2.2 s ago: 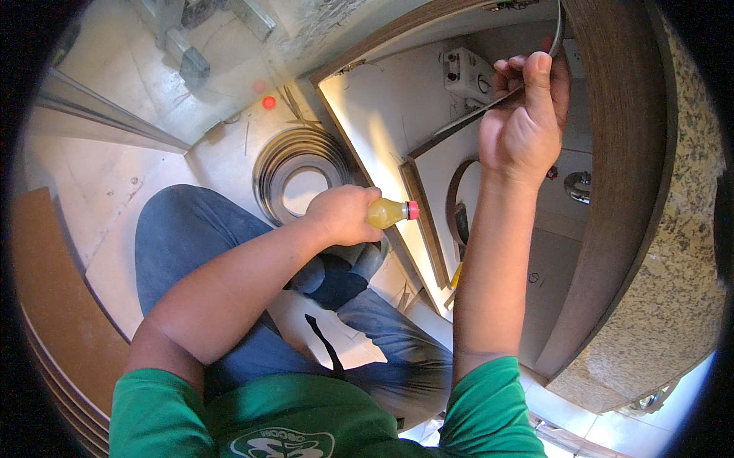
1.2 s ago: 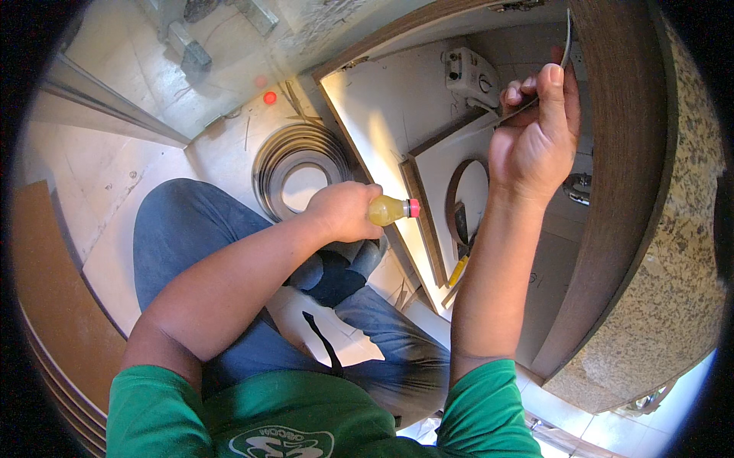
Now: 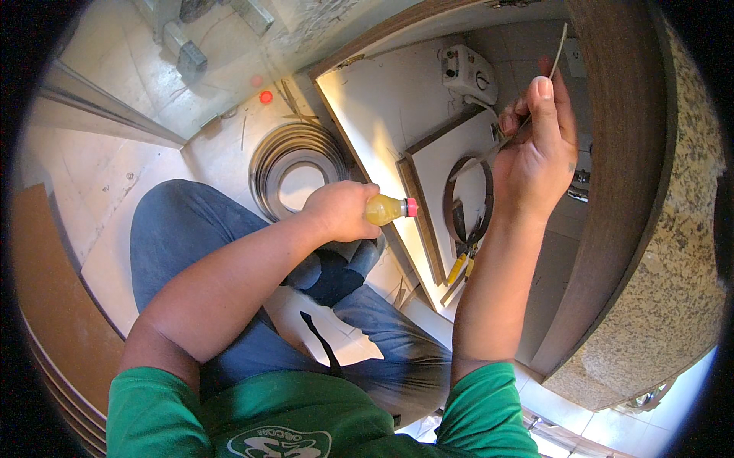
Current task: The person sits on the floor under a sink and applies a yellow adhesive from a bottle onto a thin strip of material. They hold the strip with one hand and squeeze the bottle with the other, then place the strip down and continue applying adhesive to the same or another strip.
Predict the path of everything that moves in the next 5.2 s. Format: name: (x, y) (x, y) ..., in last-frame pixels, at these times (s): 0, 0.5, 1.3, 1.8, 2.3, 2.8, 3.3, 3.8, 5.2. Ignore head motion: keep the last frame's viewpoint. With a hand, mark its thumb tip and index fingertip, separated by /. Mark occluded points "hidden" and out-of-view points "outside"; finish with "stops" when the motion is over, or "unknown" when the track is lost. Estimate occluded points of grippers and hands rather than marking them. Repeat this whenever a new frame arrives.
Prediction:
short edge-banding strip: (520, 131) (529, 139) (533, 154) (482, 174) (446, 161) (409, 74) (383, 74) (433, 98) (415, 32)
right hand: (543, 82)/(535, 64) (551, 99)/(551, 80) (561, 114)/(562, 93) (491, 140)/(495, 133) (542, 124)/(517, 83) (559, 89)/(551, 43) (543, 88)/(538, 43) (553, 81)/(543, 31) (556, 54)/(554, 17)

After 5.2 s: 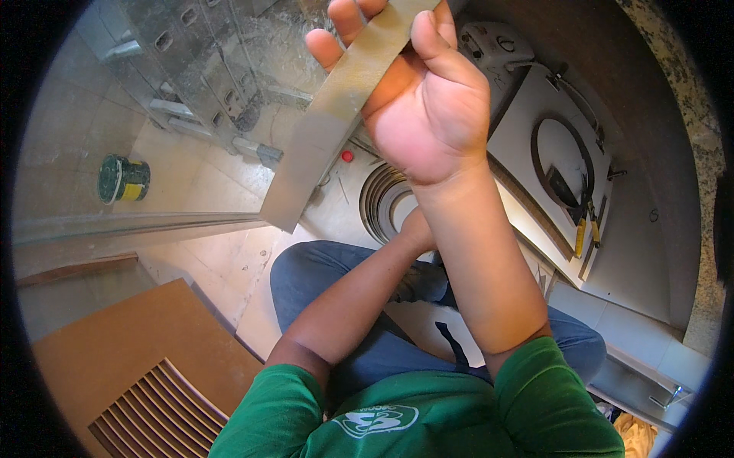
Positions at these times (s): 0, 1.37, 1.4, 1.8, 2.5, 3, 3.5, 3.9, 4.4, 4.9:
short edge-banding strip: (343, 97) (377, 122) (381, 124) (455, 168) (418, 132) (429, 147) (537, 182) (464, 160) (483, 182) (478, 184)
left hand: (468, 233)/(464, 210) (472, 232)/(469, 207) (472, 232)/(468, 206) (474, 221)/(468, 191) (479, 230)/(481, 202) (476, 234)/(472, 206) (471, 236)/(462, 208) (466, 230)/(459, 210) (472, 233)/(464, 210) (475, 235)/(465, 211)
right hand: (434, 16)/outside (486, 35)/(417, 1) (491, 30)/outside (542, 91)/(500, 47) (454, 58)/(417, 34) (476, 45)/(429, 13) (549, 65)/(529, 31) (513, 66)/(483, 43) (534, 90)/(485, 64) (505, 80)/(456, 72)

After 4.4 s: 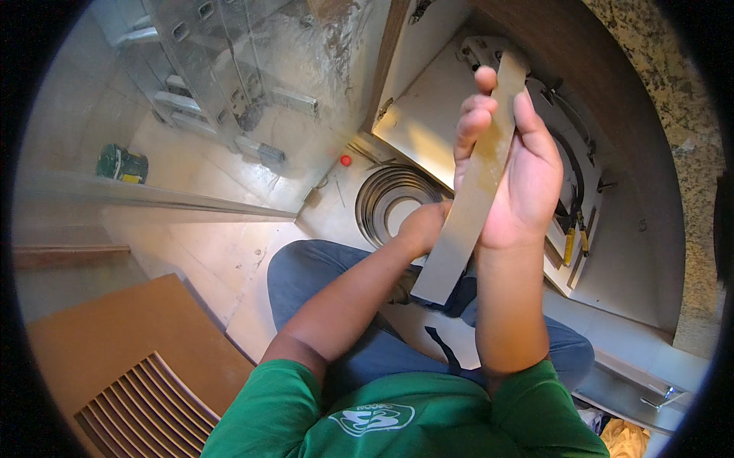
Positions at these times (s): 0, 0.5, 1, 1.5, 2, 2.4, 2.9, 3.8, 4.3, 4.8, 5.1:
yellow glue bottle with red cap: (462, 218) (465, 218) (468, 218) (471, 220) (460, 215) (462, 204) (489, 238) (636, 321) (650, 339) (657, 341) (658, 343)
short edge-banding strip: (481, 181) (476, 183) (434, 118) (455, 150) (537, 229) (542, 279) (550, 329) (565, 403) (570, 407) (569, 414) (563, 408)
left hand: (465, 237)/(458, 216) (467, 240)/(458, 217) (464, 238)/(456, 210) (466, 238)/(457, 212) (464, 237)/(449, 215) (476, 227)/(463, 201) (495, 261)/(504, 218) (626, 310)/(671, 313) (655, 333)/(682, 323) (666, 335)/(687, 324) (665, 337)/(689, 324)
right hand: (529, 100)/(486, 76) (504, 91)/(461, 82) (474, 10)/outside (522, 65)/(492, 35) (580, 182)/(566, 162) (571, 260)/(562, 235) (574, 312)/(562, 284) (590, 385)/(568, 372) (601, 385)/(580, 369) (597, 389)/(575, 394) (599, 387)/(580, 363)

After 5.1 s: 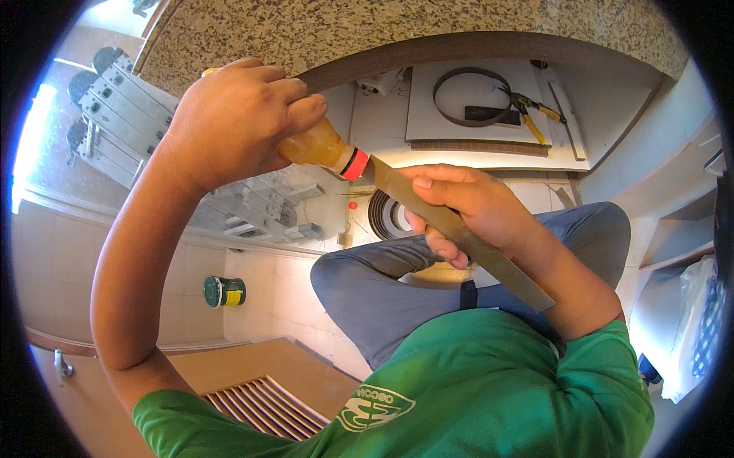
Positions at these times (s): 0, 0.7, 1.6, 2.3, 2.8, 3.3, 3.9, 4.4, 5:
yellow glue bottle with red cap: (302, 139) (304, 145) (351, 177) (427, 200) stops
short edge-banding strip: (456, 232) (455, 231) (405, 204) (308, 164) (303, 160) (303, 158) (302, 160) (305, 163) (315, 158)
left hand: (277, 144)/(306, 107) (282, 150)/(296, 121) (358, 192)/(345, 170) (433, 206)/(425, 197) stops
right hand: (420, 183)/(391, 185) (414, 180)/(386, 184) (398, 166)/(375, 161) (309, 124)/(295, 123) (301, 119)/(289, 114) (298, 118)/(288, 114) (300, 113)/(288, 113) (309, 120)/(290, 126) (317, 109)/(294, 122)

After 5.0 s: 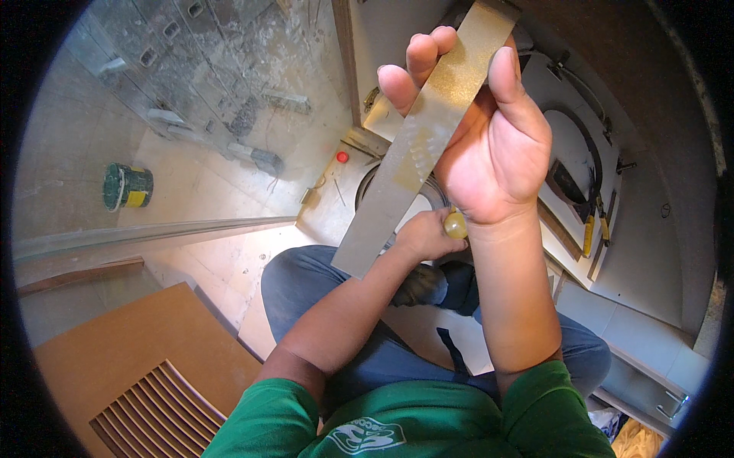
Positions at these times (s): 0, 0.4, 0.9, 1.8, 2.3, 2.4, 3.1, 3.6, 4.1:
short edge-banding strip: (424, 135) (419, 134) (455, 172) (467, 177) (481, 179) (480, 187) (481, 193) (491, 190) (530, 234)
left hand: (462, 245)/(451, 220) (462, 246)/(451, 220) (474, 240)/(465, 203) (462, 244)/(457, 213) (462, 245)/(458, 210) (461, 244)/(458, 207) (460, 246)/(453, 215) stops
right hand: (516, 55)/(449, 27) (519, 51)/(449, 22) (539, 96)/(486, 53) (561, 87)/(506, 57) (575, 94)/(528, 62) (578, 93)/(533, 57) (567, 111)/(516, 77) (574, 99)/(530, 74) (592, 152)/(559, 135)

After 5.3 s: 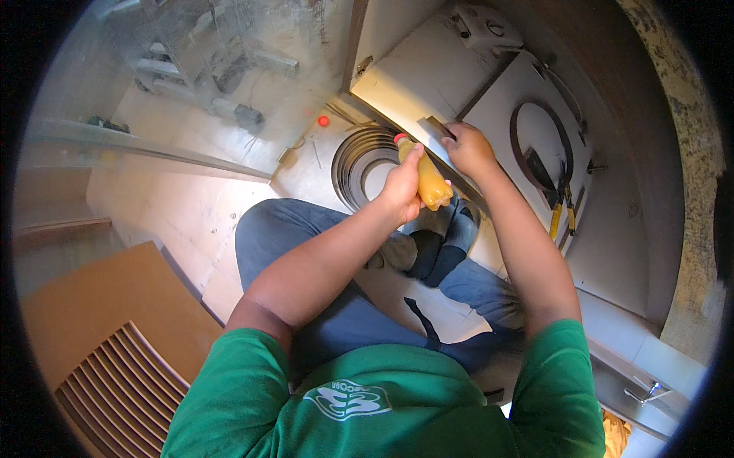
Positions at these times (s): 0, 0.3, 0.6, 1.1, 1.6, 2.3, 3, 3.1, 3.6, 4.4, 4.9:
yellow glue bottle with red cap: (427, 175) (425, 172) (426, 173) (475, 194) (530, 213) (534, 214) (526, 174) (524, 164) (517, 92) (522, 75) (523, 77)
short edge-banding strip: (459, 152) (440, 133) stops
left hand: (417, 142)/(429, 158) (414, 143)/(430, 159) (416, 145)/(426, 162) (486, 225)/(488, 232) (449, 288)/(452, 273) (444, 292)/(449, 275) (439, 291)/(442, 277) (438, 291)/(442, 277) (437, 286)/(441, 271) (438, 286)/(442, 270) (440, 287)/(447, 268)
right hand: (445, 139)/(445, 127) (426, 124)/(424, 107) (427, 133)/(431, 141) (463, 197)/(472, 194) (536, 232)/(535, 202) (538, 233)/(539, 203) (513, 195)/(519, 162) (509, 185)/(517, 152) (498, 102)/(517, 81) (506, 84)/(527, 64) (507, 87)/(527, 69)

